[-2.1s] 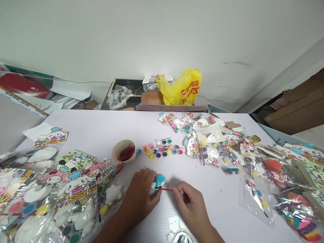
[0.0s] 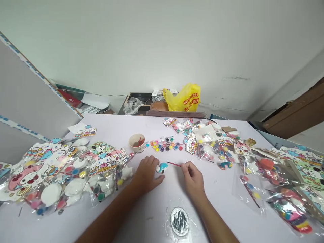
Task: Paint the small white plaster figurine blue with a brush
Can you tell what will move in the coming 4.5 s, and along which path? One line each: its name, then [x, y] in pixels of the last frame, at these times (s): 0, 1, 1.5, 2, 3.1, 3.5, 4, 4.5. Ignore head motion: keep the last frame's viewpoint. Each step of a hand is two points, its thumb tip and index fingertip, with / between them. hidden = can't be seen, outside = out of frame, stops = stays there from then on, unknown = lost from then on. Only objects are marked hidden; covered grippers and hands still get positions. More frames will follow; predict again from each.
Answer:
thin red paintbrush: [175, 165] [174, 164] [174, 167] [174, 168] [153, 143] [153, 142] [163, 141] [175, 166]
right hand: [182, 164]/[186, 175] [180, 163]/[182, 172] [180, 165]/[183, 175] [180, 165]/[184, 177] [155, 144]/[154, 146] [155, 142]/[154, 144] [166, 140]/[167, 145] [184, 163]/[182, 169]

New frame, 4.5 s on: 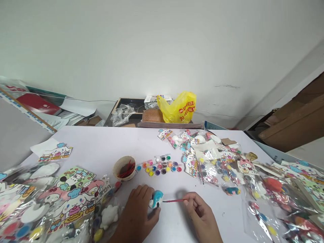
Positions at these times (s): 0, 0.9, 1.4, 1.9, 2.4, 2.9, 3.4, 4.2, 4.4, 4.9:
thin red paintbrush: [175, 200] [175, 197] [173, 198] [174, 196] [174, 196] [174, 197] [180, 196] [175, 207] [175, 202] [174, 202]
right hand: [186, 197]/[183, 203] [184, 197]/[181, 200] [182, 197]/[178, 201] [183, 197]/[179, 201] [182, 197]/[178, 201] [181, 199]/[178, 201] [190, 197]/[187, 199] [187, 203]/[191, 213] [184, 198]/[187, 209] [185, 198]/[186, 208]

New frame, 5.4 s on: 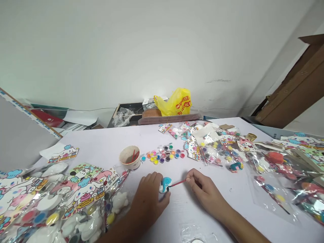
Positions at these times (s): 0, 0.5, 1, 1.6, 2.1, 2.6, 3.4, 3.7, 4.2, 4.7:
thin red paintbrush: [178, 183] [179, 182] [179, 184] [184, 180] [180, 183] [180, 184] [165, 150] [150, 152] [149, 155] [149, 155]
left hand: [164, 192]/[164, 187] [164, 192]/[164, 187] [163, 192]/[163, 187] [164, 190]/[164, 185] [165, 188]/[164, 183] [164, 189]/[164, 184] [160, 194]/[166, 185] [163, 197]/[166, 187] [165, 199]/[166, 189] [166, 199]/[166, 189]
right hand: [187, 177]/[190, 186] [189, 177]/[193, 187] [189, 179]/[194, 188] [195, 174]/[201, 188] [189, 176]/[197, 189] [190, 176]/[198, 189] [169, 147]/[174, 154] [156, 146]/[162, 152] [153, 151]/[157, 157] [153, 151]/[156, 157]

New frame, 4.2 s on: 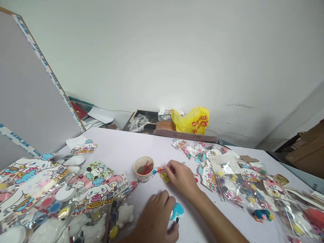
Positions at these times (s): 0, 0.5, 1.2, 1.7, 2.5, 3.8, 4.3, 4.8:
thin red paintbrush: [162, 170] [162, 170] [160, 171] [161, 170] [161, 169] [161, 169] [193, 199] [195, 217]
right hand: [167, 167]/[169, 174] [167, 166]/[169, 174] [164, 168]/[165, 176] [166, 167]/[167, 174] [167, 167]/[169, 174] [167, 166]/[170, 174] [206, 199]/[206, 213] [206, 215]/[206, 226]

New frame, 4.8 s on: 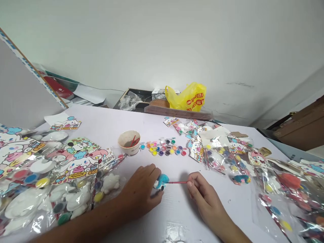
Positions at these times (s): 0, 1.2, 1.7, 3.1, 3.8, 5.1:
thin red paintbrush: [178, 182] [176, 185] [176, 184] [171, 188] [175, 185] [194, 180]
right hand: [188, 180]/[188, 189] [184, 184]/[185, 192] [185, 183]/[186, 191] [181, 188]/[183, 195] [185, 186]/[186, 193] [204, 173]/[206, 195]

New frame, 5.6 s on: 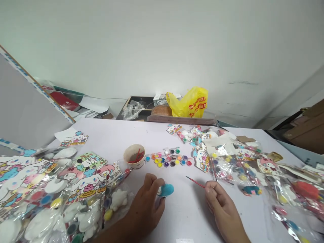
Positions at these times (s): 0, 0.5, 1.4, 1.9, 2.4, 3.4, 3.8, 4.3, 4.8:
small blue and white plaster figurine: [166, 190] [166, 197] [171, 198] stops
thin red paintbrush: [196, 183] [200, 189] [161, 162] [152, 159] [151, 158] [151, 157] [151, 157] [152, 156] [186, 194]
left hand: [158, 200]/[165, 190] [159, 206]/[167, 196] [166, 210]/[170, 200] stops
right hand: [207, 187]/[205, 196] [211, 193]/[212, 211] [166, 163]/[171, 166] [157, 156]/[161, 160] [154, 157]/[157, 160] [155, 155]/[158, 159] [155, 154]/[159, 158] [157, 153]/[161, 158] [195, 193]/[201, 201]

